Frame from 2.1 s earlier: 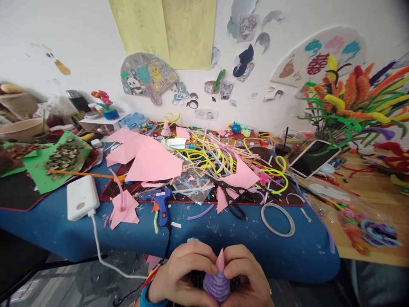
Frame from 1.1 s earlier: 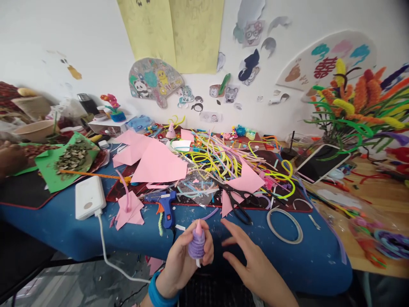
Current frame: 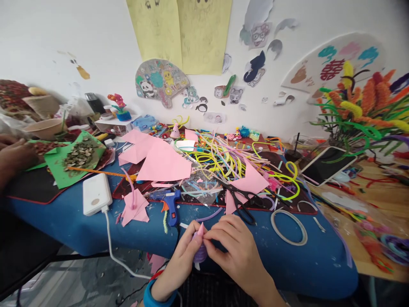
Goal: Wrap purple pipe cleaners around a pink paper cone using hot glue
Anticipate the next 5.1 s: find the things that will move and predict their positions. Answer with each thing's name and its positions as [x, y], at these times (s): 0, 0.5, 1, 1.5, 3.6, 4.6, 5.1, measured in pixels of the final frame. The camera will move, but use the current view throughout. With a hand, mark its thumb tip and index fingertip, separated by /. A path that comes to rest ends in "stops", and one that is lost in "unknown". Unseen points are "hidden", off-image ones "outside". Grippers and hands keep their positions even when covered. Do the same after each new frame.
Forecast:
pink paper cone wrapped in purple pipe cleaners: [200, 246] [180, 240] [170, 257] [198, 253] [163, 306] [154, 228] [181, 236]
blue hot glue gun: [169, 201] [169, 201] [169, 201] [169, 201] [169, 201] [187, 197] [236, 244]
left hand: [201, 231]/[206, 241] [181, 223]/[186, 242] [166, 228]/[170, 257] [225, 257]/[208, 262] [188, 268]/[190, 274] [165, 230]/[158, 214] [184, 241]/[181, 228]
right hand: [210, 235]/[209, 246] [226, 215]/[218, 247] [203, 232]/[199, 246] [194, 230]/[191, 232] [190, 227]/[181, 228] [176, 214]/[177, 212] [216, 247]/[214, 257]

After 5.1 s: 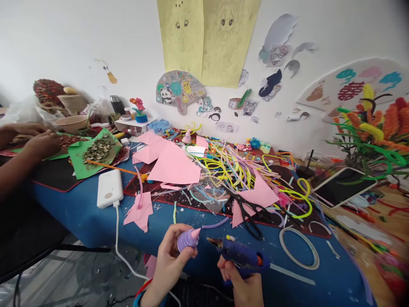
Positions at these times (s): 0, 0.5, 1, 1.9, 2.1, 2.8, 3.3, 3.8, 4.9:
pink paper cone wrapped in purple pipe cleaners: [189, 240] [192, 240] [199, 235] [200, 237] [199, 238] [199, 237] [198, 238] [198, 240] [190, 247]
blue hot glue gun: [243, 256] [250, 272] [248, 268] [243, 264] [243, 265] [243, 265] [242, 264] [242, 265] [235, 271]
left hand: [191, 244]/[189, 232] [199, 245]/[193, 232] [203, 236]/[203, 228] [210, 244]/[208, 231] [208, 245]/[208, 231] [204, 243]/[201, 230] [199, 238]/[201, 230] [192, 232]/[203, 233] [195, 224]/[197, 253]
right hand: [222, 256]/[219, 266] [230, 263]/[228, 269] [230, 258]/[226, 263] [228, 253]/[224, 260] [228, 254]/[224, 260] [228, 255]/[225, 264] [228, 255]/[227, 265] [227, 256]/[228, 268] [221, 260]/[227, 278]

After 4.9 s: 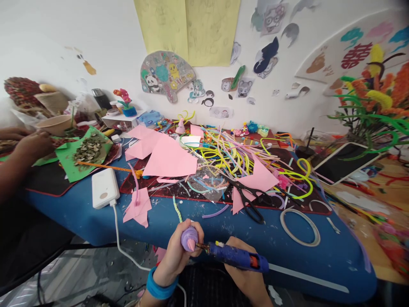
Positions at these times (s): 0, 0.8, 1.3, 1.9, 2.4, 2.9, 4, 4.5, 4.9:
pink paper cone wrapped in purple pipe cleaners: [190, 240] [184, 246] [184, 247] [163, 246] [168, 237] [178, 213] [197, 224] [197, 226] [197, 229]
blue hot glue gun: [236, 258] [231, 261] [230, 260] [233, 259] [201, 190] [178, 195] stops
short purple pipe cleaner: [216, 212] [216, 212] [216, 212] [216, 212] [216, 212] [208, 221] [205, 229] [205, 229] [204, 234]
left hand: [193, 216]/[197, 244] [194, 221]/[191, 252] [195, 223]/[192, 252] [178, 219]/[170, 253] [168, 214]/[176, 240] [170, 207]/[181, 211] [194, 223]/[200, 217] [195, 220]/[202, 220] [196, 218]/[201, 226]
right hand: [222, 248]/[230, 264] [220, 256]/[227, 270] [220, 257]/[228, 270] [220, 254]/[225, 263] [197, 192]/[193, 200] [210, 218]/[208, 219] [216, 232]/[209, 235] [215, 234]/[204, 230] [216, 240]/[202, 234]

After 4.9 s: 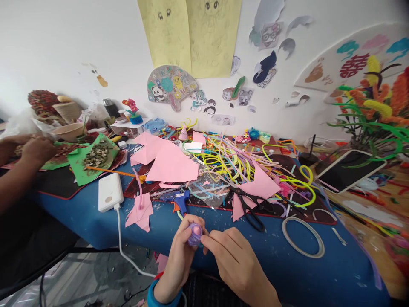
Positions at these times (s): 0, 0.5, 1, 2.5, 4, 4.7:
pink paper cone wrapped in purple pipe cleaners: [195, 234] [198, 244] [199, 250] [200, 243] [200, 265] [198, 260]
short purple pipe cleaner: [200, 238] [205, 247] [203, 247] [207, 252] [208, 265] [212, 254]
left hand: [194, 223]/[200, 232] [196, 233]/[205, 242] [198, 248]/[205, 249] [196, 256]/[202, 240] [199, 277]/[199, 253] [193, 273]/[203, 243]
right hand: [213, 246]/[199, 239] [217, 248]/[207, 249] [215, 246]/[206, 248] [213, 252]/[209, 257] [206, 265]/[208, 264] [214, 257]/[211, 241]

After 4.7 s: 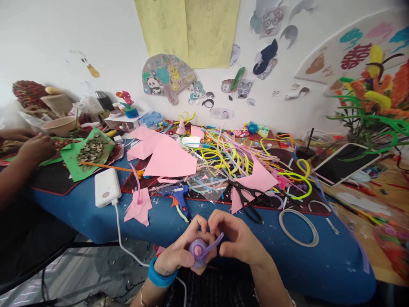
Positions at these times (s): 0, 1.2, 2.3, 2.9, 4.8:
pink paper cone wrapped in purple pipe cleaners: [198, 252] [145, 245] [171, 223] [179, 219] hidden
blue hot glue gun: [178, 194] [178, 194] [226, 201] [229, 210] [224, 226]
short purple pipe cleaner: [212, 246] [156, 240] [186, 222] [192, 223] hidden
left hand: [192, 264]/[203, 236] [155, 258]/[156, 237] [176, 225]/[176, 218] [178, 217]/[184, 212] unknown

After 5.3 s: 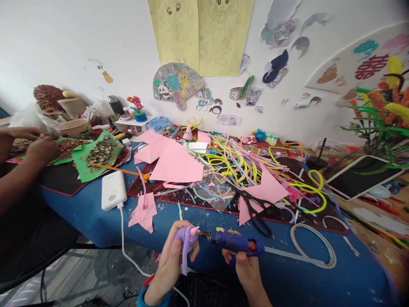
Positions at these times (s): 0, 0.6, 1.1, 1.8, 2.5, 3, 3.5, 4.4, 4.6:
pink paper cone wrapped in purple pipe cleaners: [187, 236] [186, 240] [181, 245] [173, 252] [172, 252] [169, 249] [169, 250] stops
blue hot glue gun: [235, 242] [233, 245] [229, 254] [225, 260] [227, 259] [225, 263] stops
short purple pipe cleaner: [185, 256] [170, 249] [166, 252] [169, 274] [175, 270] [173, 267] [172, 269] [172, 274] [171, 275]
left hand: [179, 234]/[192, 231] [178, 226]/[191, 234] [181, 219]/[188, 242] [177, 223]/[177, 248] [174, 225]/[169, 248] [167, 225]/[166, 245] [167, 225]/[165, 246] stops
right hand: [238, 251]/[227, 257] [239, 257]/[228, 261] [238, 270]/[225, 269] [230, 276]/[226, 273] [231, 278]/[226, 274] [227, 283]/[225, 276] [228, 287]/[216, 271] [225, 275]/[222, 273] [225, 275]/[223, 273]

